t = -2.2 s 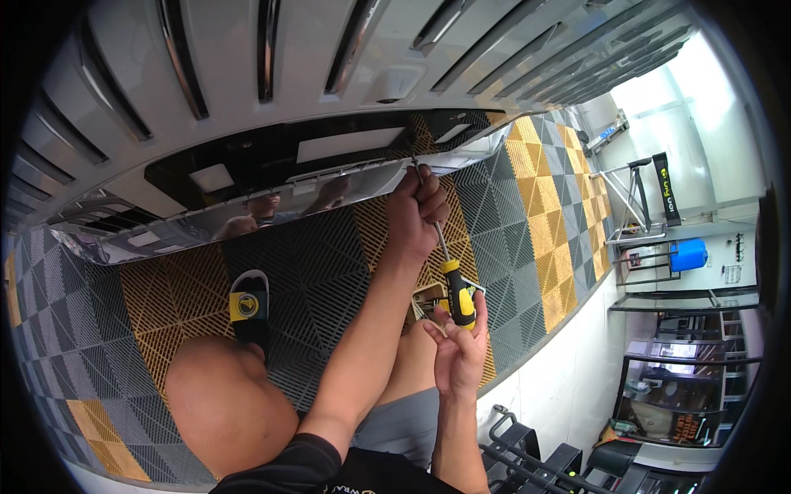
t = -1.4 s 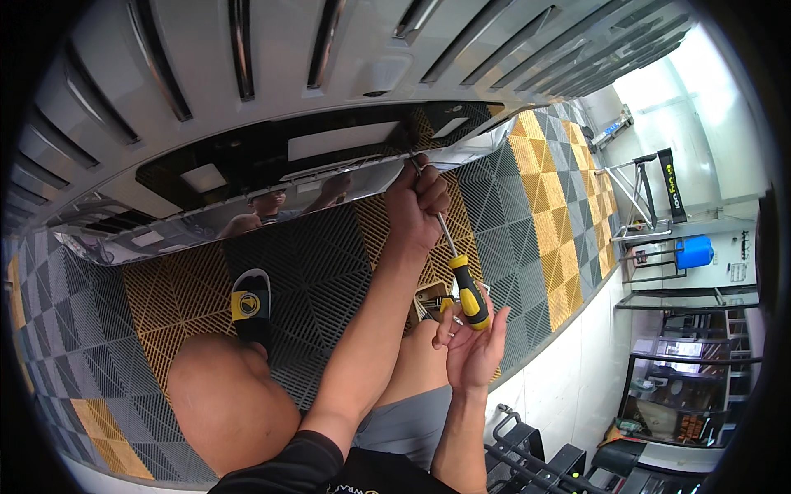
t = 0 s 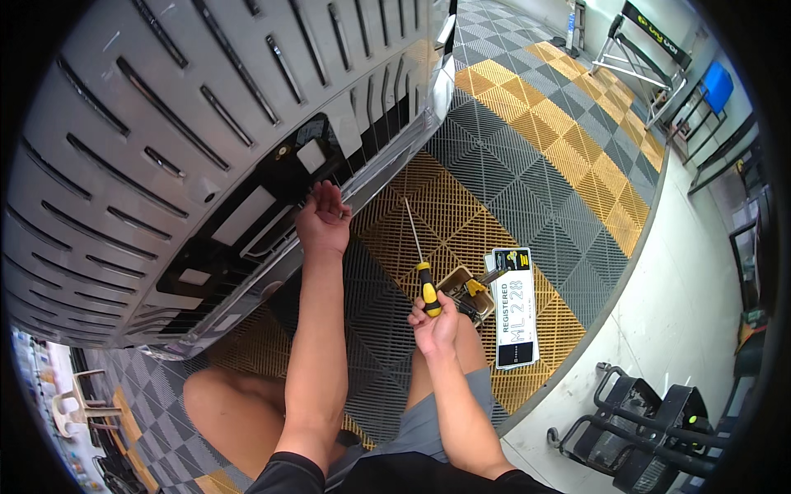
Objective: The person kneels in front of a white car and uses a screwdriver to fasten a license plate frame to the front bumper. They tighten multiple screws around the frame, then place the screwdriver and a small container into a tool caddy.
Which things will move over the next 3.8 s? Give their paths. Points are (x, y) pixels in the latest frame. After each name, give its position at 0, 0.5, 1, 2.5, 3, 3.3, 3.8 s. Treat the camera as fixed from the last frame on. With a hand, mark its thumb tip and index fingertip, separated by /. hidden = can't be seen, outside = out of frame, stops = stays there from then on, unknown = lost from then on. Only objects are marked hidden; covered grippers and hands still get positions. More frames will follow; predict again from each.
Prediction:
yellow and black screwdriver: (424, 270) (420, 259) (424, 256) (465, 274) (299, 337) (290, 349) (281, 339)
left hand: (310, 193)/(319, 185) (299, 188)/(301, 185) (298, 196)/(302, 190) (411, 250)/(416, 244) (243, 253)/(254, 252) (244, 281)/(249, 277) (243, 273)/(249, 272)
right hand: (441, 292)/(428, 294) (441, 281)/(430, 284) (445, 279)/(433, 281) (487, 298)/(473, 289) (320, 361)/(298, 353) (300, 371)/(286, 361) (294, 356)/(276, 348)

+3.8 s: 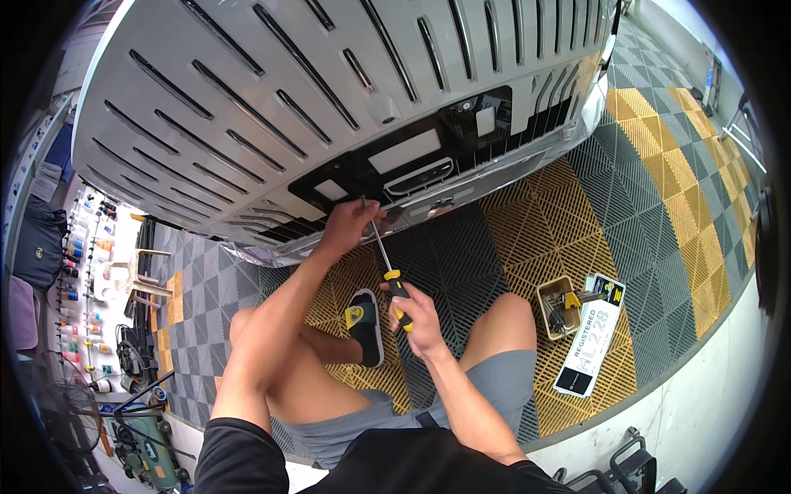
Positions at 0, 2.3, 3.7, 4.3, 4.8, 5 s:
left hand: (375, 204)/(378, 206) (390, 274)/(407, 274) (389, 250)/(394, 261) (390, 250)/(394, 259) (404, 245)/(408, 253) (405, 243)/(409, 251)
right hand: (400, 298)/(383, 285) (395, 309)/(409, 298) (406, 307)/(380, 312) (408, 306)/(381, 316) (406, 308)/(384, 329) (397, 307)/(397, 318)

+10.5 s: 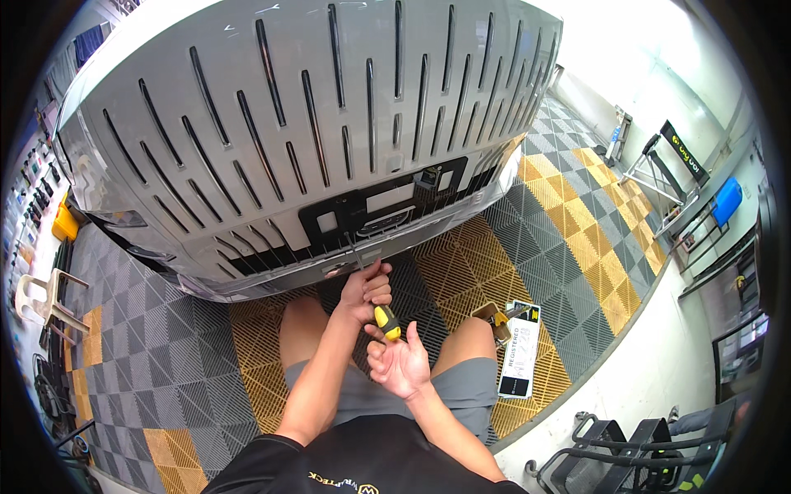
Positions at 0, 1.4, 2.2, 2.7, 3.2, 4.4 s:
yellow and black screwdriver: (379, 310) (376, 289) (380, 306) (471, 303) (462, 308) (468, 305)
left hand: (375, 260)/(384, 268) (337, 229)/(337, 233) (340, 232)/(347, 232) (336, 234)/(337, 232) (326, 228)/(324, 231) (336, 226)/(338, 228)
right hand: (404, 323)/(371, 329) (383, 308)/(384, 292) (381, 327)/(391, 305) (463, 318)/(464, 319) (456, 320)/(454, 320) (462, 316)/(462, 320)

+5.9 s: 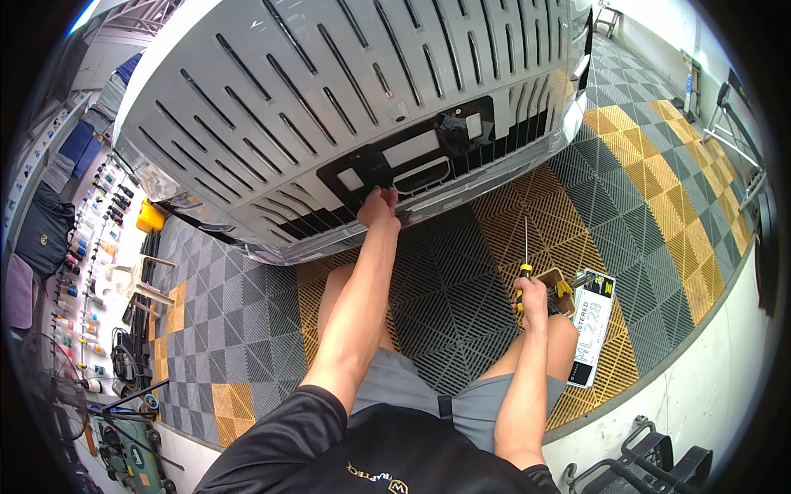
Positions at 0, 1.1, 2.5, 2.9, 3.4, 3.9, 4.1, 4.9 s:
left hand: (376, 187)/(378, 189) (374, 189)/(384, 188) (371, 187)/(373, 190) (371, 191)/(373, 193) (369, 188)/(367, 190) (369, 189)/(369, 189) (368, 189)/(369, 189) (390, 204)/(391, 204)

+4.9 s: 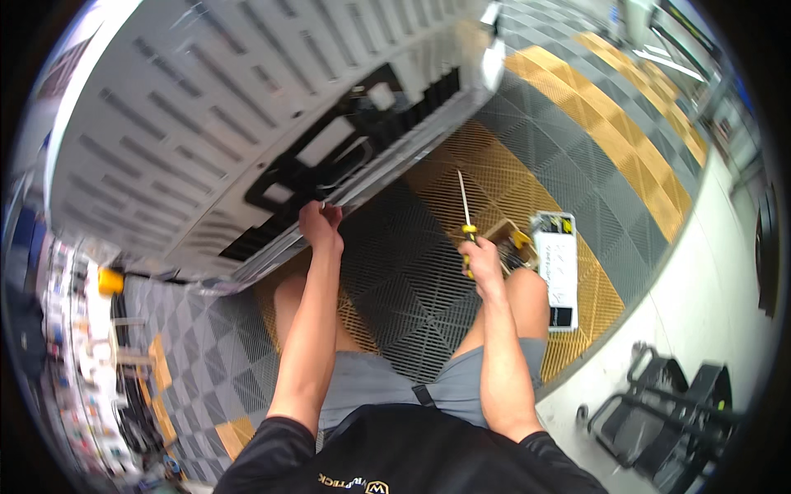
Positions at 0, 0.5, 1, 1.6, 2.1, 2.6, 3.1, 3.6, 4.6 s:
yellow and black screwdriver: (470, 231) (548, 268) (462, 208) (418, 153) (419, 149) (416, 142) (422, 138) (413, 137) (410, 145)
left hand: (317, 202)/(318, 202) (498, 241)/(497, 236) (400, 111)/(421, 121) (384, 99)/(390, 104) (381, 102)/(389, 109) (380, 99)/(390, 110) (386, 92)/(396, 105) (319, 156)/(333, 159) (264, 214)/(284, 209)
right hand: (462, 246)/(464, 249) (538, 287)/(535, 281) (468, 235)/(454, 224) (434, 170)/(416, 162) (426, 179)/(432, 149) (435, 148)/(417, 147) (424, 160)/(434, 127) (417, 157)/(427, 126) (413, 160)/(424, 138)

